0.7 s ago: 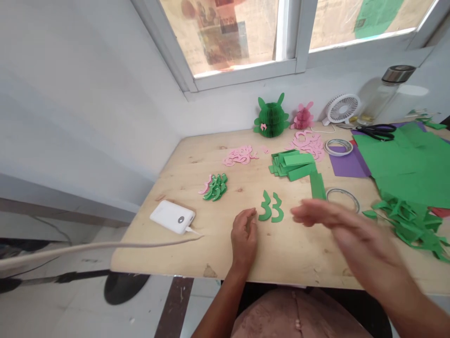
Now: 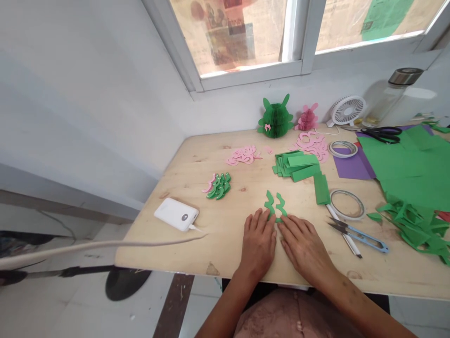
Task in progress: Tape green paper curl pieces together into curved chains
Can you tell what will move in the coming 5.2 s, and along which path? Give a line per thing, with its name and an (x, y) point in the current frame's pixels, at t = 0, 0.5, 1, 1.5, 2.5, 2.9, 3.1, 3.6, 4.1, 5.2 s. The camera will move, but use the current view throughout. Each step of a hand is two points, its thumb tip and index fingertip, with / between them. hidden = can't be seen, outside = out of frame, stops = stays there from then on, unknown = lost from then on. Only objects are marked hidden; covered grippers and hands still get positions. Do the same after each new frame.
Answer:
left hand: (271, 233)/(276, 218) (274, 234)/(277, 220) (274, 234)/(278, 220) (272, 233)/(276, 218) (264, 230)/(271, 218) (266, 230)/(273, 221) (266, 230)/(274, 221) (271, 232)/(276, 220) (272, 232)/(276, 220) (269, 213)/(275, 203)

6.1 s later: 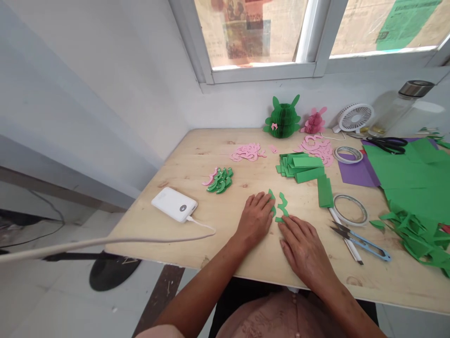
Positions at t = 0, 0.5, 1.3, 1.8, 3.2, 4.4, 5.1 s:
blue thread snips: (359, 241) (359, 241) (359, 241) (359, 241) (359, 241) (356, 241) (373, 248)
left hand: (271, 212)/(276, 203) (270, 211)/(276, 202) (273, 238)/(281, 226) (274, 238)/(280, 226) (273, 239)/(280, 226) (272, 238)/(279, 225) (270, 236)/(277, 224)
right hand: (284, 240)/(278, 226) (284, 240)/(278, 226) (283, 240)/(278, 225) (284, 241)/(278, 225) (300, 243)/(289, 228) (354, 243)/(352, 230) (371, 253)/(371, 241)

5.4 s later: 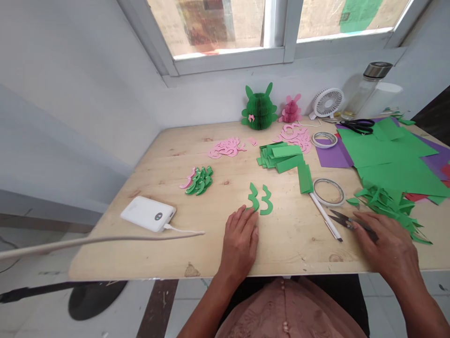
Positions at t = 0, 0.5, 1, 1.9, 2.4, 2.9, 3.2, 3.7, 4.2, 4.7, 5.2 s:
blue thread snips: (354, 224) (354, 230) (347, 220) (343, 220) stops
left hand: (254, 231)/(260, 216) (253, 229)/(258, 215) (254, 229)/(259, 215) (251, 229)/(257, 214) (251, 229)/(256, 214) (250, 229)/(255, 214) (248, 228)/(254, 216) (247, 229)/(253, 219) (248, 230)/(255, 220) (265, 230)/(274, 221) (329, 206)/(332, 198)
right hand: (354, 224)/(353, 214) (329, 217)/(327, 208) (338, 215)/(337, 206) (345, 212)/(343, 205) (346, 210)/(343, 203) (346, 209)/(343, 203) (347, 208)/(344, 202) (347, 206)/(343, 200) (347, 207)/(342, 200) (347, 207)/(341, 198) (347, 204)/(342, 194)

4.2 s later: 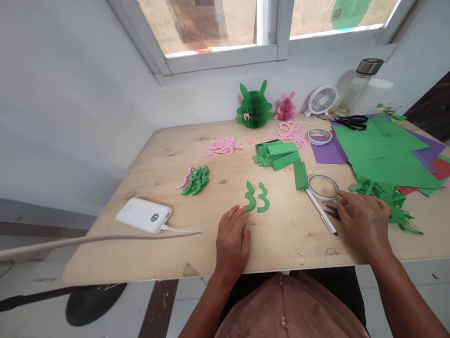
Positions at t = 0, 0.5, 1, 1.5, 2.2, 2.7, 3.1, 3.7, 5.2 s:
blue thread snips: (336, 213) (336, 213) (336, 213) (336, 213) (336, 213) (336, 213) (336, 213) (336, 213) (353, 220)
thin white tape roll: (323, 187) (323, 187) (323, 187) (323, 187) (323, 187) (324, 187) (325, 186) (313, 184) (301, 228)
folded green paper strip: (300, 176) (300, 176) (300, 176) (301, 166) (296, 167) (302, 172) stops
left hand: (245, 228)/(251, 217) (261, 227)/(270, 218) (324, 201)/(326, 193) (316, 190)/(316, 185) (286, 169)/(294, 166) (319, 195)/(324, 189) (317, 196)/(320, 196) (323, 203)/(322, 201) (312, 228)/(313, 230)
right hand: (341, 202)/(336, 195) (342, 202)/(336, 193) (342, 199)/(336, 189) (338, 199)/(332, 188) (339, 200)/(333, 188) (340, 201)/(333, 188) (343, 199)/(337, 187) (359, 214)/(352, 200) (360, 226)/(354, 212)

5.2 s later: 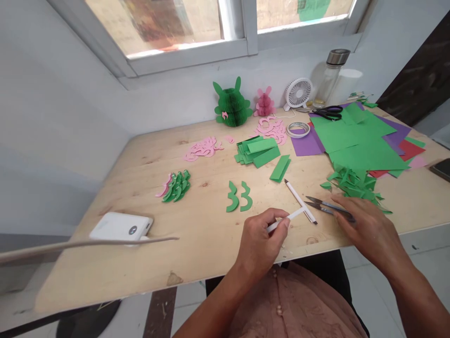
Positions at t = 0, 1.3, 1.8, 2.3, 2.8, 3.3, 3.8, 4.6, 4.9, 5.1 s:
blue thread snips: (330, 208) (311, 230) (298, 228) (295, 226) (294, 223) (295, 223) (296, 223) (332, 221) (348, 226) (347, 227)
thin white tape roll: (280, 223) (262, 223) (262, 223) (263, 223) (263, 223) (263, 222) (263, 222) (278, 196) (306, 178) (308, 179)
small white tape piece: hidden hidden hidden hidden hidden hidden hidden (320, 198) (338, 200) (337, 201)
left hand: (287, 222)/(290, 223) (270, 219)/(271, 219) (269, 219)/(271, 219) (270, 219)/(271, 219) (271, 219)/(272, 218) (271, 220)/(271, 219) (271, 221)/(271, 219) (287, 201)/(286, 186) (319, 189)/(322, 176) (320, 191)/(324, 180)
right hand: (336, 213)/(331, 200) (309, 226)/(299, 220) (297, 224)/(284, 224) (296, 222)/(283, 222) (295, 223)/(283, 222) (295, 222)/(284, 221) (296, 225)/(286, 221) (328, 227)/(323, 214) (345, 231)/(341, 216) (345, 231)/(341, 216)

